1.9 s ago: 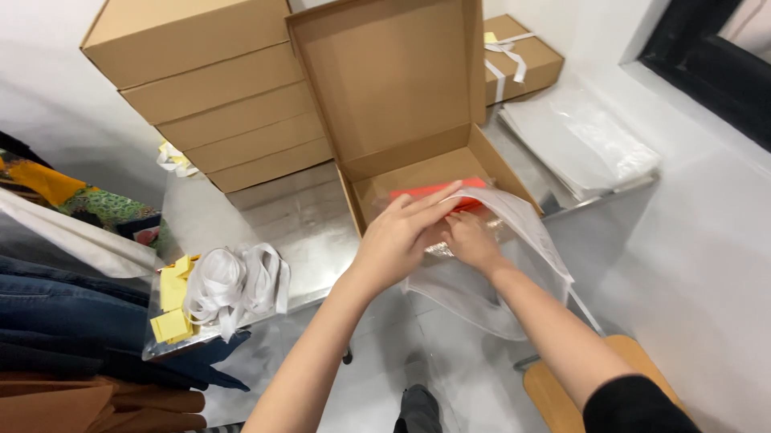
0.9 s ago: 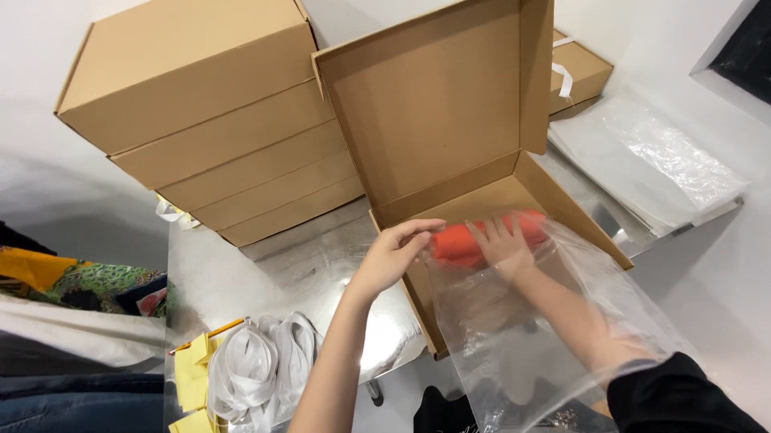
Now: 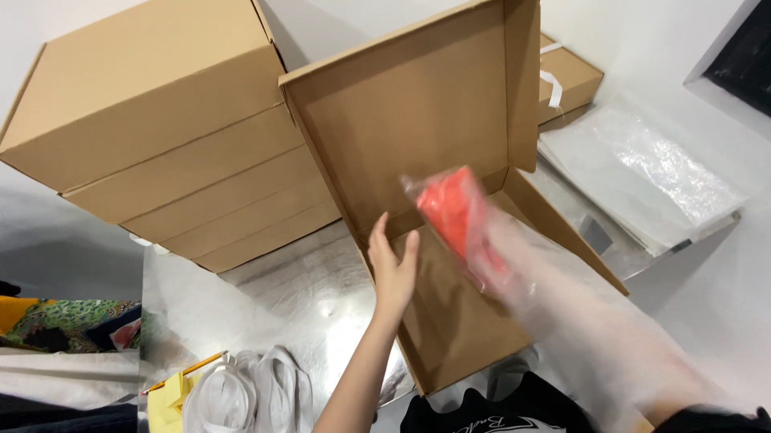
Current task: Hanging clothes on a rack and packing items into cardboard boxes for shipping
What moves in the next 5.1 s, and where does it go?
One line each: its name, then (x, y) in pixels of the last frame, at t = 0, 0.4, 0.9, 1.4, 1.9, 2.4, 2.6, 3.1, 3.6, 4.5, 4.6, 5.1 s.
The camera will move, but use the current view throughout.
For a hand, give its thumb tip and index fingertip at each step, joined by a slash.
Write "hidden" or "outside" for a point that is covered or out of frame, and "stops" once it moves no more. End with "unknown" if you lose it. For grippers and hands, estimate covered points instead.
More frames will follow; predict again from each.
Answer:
orange polo shirt with navy collar: (460, 226) (476, 210) (478, 209) (549, 242) (659, 305) (696, 364) (735, 424) outside hidden hidden hidden hidden
clear plastic zip bag: (548, 301) (588, 274) (563, 283) (478, 303) (476, 282) (469, 293) (465, 286) (485, 319) stops
left hand: (414, 235)/(387, 213) (442, 221)/(417, 211) (442, 271)/(423, 250) (330, 264)/(331, 265) (343, 264)/(350, 267) (346, 279)/(354, 280) (336, 297)/(340, 287) outside outside outside outside outside
right hand: (482, 227)/(479, 219) (478, 187)/(455, 206) (447, 220)/(455, 212) (512, 273)/(505, 234) (624, 291)/(625, 277) (650, 333)/(685, 302) (666, 357)/(713, 325) outside outside outside outside outside

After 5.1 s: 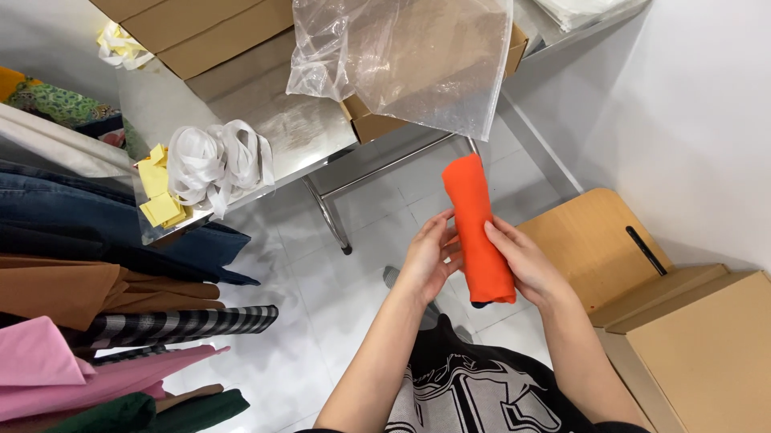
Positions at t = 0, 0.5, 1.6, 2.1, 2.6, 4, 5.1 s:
orange polo shirt with navy collar: (478, 231) (477, 239) (465, 235) (456, 261) (385, 240) (87, 410) outside
left hand: (443, 219)/(455, 212) (455, 241)/(462, 230) (435, 225)/(447, 206) (445, 254)/(449, 234) (387, 234)/(374, 247) outside outside
right hand: (482, 223)/(479, 213) (494, 208)/(461, 217) (488, 223)/(473, 215) (470, 230)/(465, 232) (409, 264)/(400, 236) (97, 305)/(73, 308) outside

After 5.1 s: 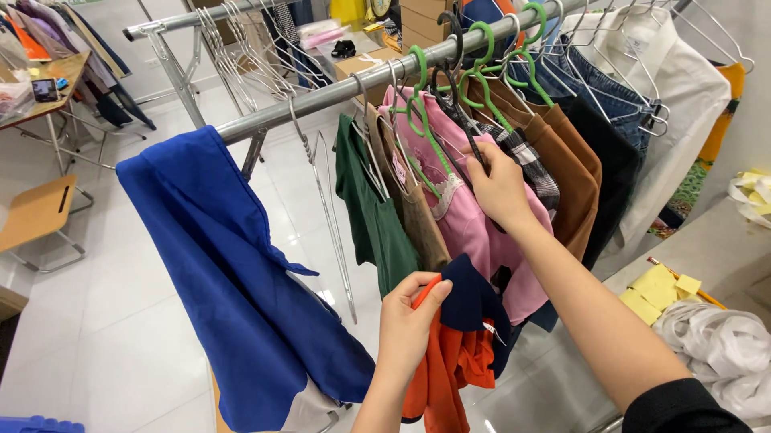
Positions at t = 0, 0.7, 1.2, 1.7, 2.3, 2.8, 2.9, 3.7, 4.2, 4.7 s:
orange polo shirt with navy collar: (455, 343) (530, 416) outside (531, 420) outside (552, 422) (560, 413) outside outside (544, 428)
black plastic hanger: (464, 120) (617, 363) (697, 430) outside outside (627, 392) (634, 390) (657, 404) (646, 407) (559, 392)
left hand: (448, 283)/(447, 286) (542, 360)/(542, 355) (533, 361)/(536, 358) (557, 383)/(556, 374) (550, 412)/(559, 425) (454, 342)/(466, 349) (455, 339)/(466, 347) (486, 358)/(496, 362) (521, 385)/(512, 376) (482, 364)/(479, 358)
right hand: (471, 159)/(461, 152) (643, 381)/(632, 364) outside/(763, 409) outside (612, 357)/(610, 392) (699, 353)/(676, 376) (727, 360)/(696, 380) (731, 363)/(727, 421) (673, 358)/(717, 424) (672, 395)/(627, 373)

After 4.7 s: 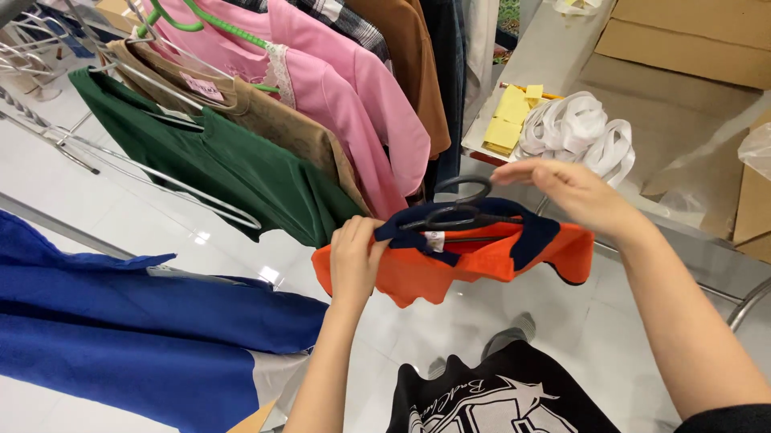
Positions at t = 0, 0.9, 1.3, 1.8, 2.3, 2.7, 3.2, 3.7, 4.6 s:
orange polo shirt with navy collar: (458, 255) (425, 283) (423, 289) (427, 283) (404, 260) (360, 291) (186, 206) (266, 153) (458, 190)
black plastic hanger: (455, 219) (392, 241) (387, 244) (381, 233) (375, 221) (301, 189) (80, 47) (103, 49) hidden
left hand: (389, 235)/(383, 231) (339, 255)/(337, 255) (333, 255)/(332, 253) (337, 261)/(331, 257) (332, 245)/(328, 249) (269, 217)/(249, 194) (240, 238)/(212, 222) (366, 198)/(342, 185) outside
right hand: (528, 165)/(496, 171) (509, 247)/(490, 247) (507, 297)/(496, 302) (536, 216)/(532, 221) (506, 231)/(487, 218) (438, 249)/(404, 222) (220, 158)/(178, 120) (386, 155)/(372, 138) outside

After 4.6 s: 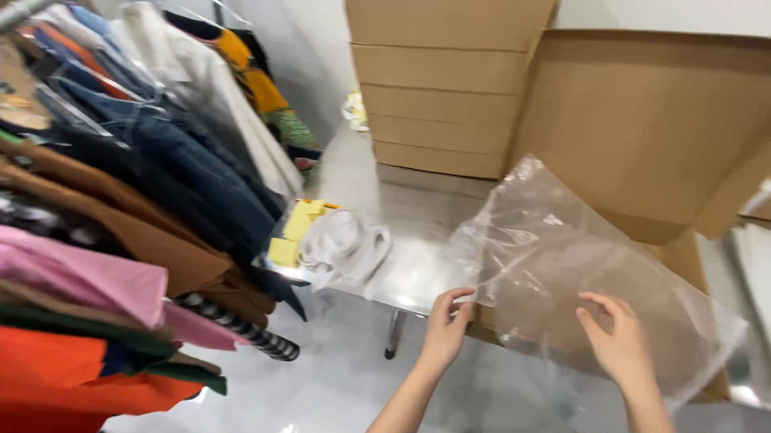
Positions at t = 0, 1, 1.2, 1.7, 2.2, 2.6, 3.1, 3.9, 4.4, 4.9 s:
clear plastic zip bag: (590, 283) (590, 283) (599, 299) (620, 301) (598, 303) (587, 313) (578, 312) (574, 322) (573, 331) (587, 338)
left hand: (466, 306)/(472, 293) (472, 218)/(472, 235) (475, 238)/(474, 243) (479, 260)/(474, 273) (429, 300)/(429, 309) (448, 302)/(448, 314) (437, 308)/(436, 329) (457, 282)/(455, 286) (452, 282)/(447, 285) (462, 292)/(466, 302)
right hand: (582, 314)/(579, 299) (687, 384)/(730, 400) (695, 394)/(687, 402) (747, 391)/(737, 373) outside/(768, 379) (752, 420)/(727, 417) (741, 420)/(731, 423) (759, 413)/(724, 419) (756, 429)/outside (763, 408)/(746, 422)

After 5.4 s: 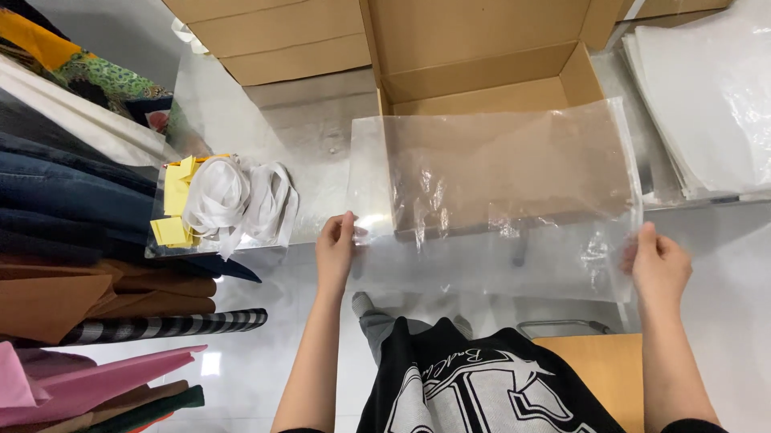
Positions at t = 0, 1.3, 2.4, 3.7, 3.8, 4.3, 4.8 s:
clear plastic zip bag: (494, 202) (483, 237) (503, 204) (486, 209) (470, 223) (463, 241) (491, 202)
left hand: (348, 215)/(360, 223) (350, 237)/(346, 252) (334, 209)/(336, 206) (376, 178)/(373, 181) (373, 181)/(370, 186) (362, 199)/(362, 205) (351, 170)/(346, 188)
right hand: (650, 227)/(624, 243) (619, 224)/(619, 228) (665, 181)/(652, 192) (667, 203)/(693, 204) (609, 244)/(623, 237) (529, 257)/(531, 254) (653, 166)/(649, 168)

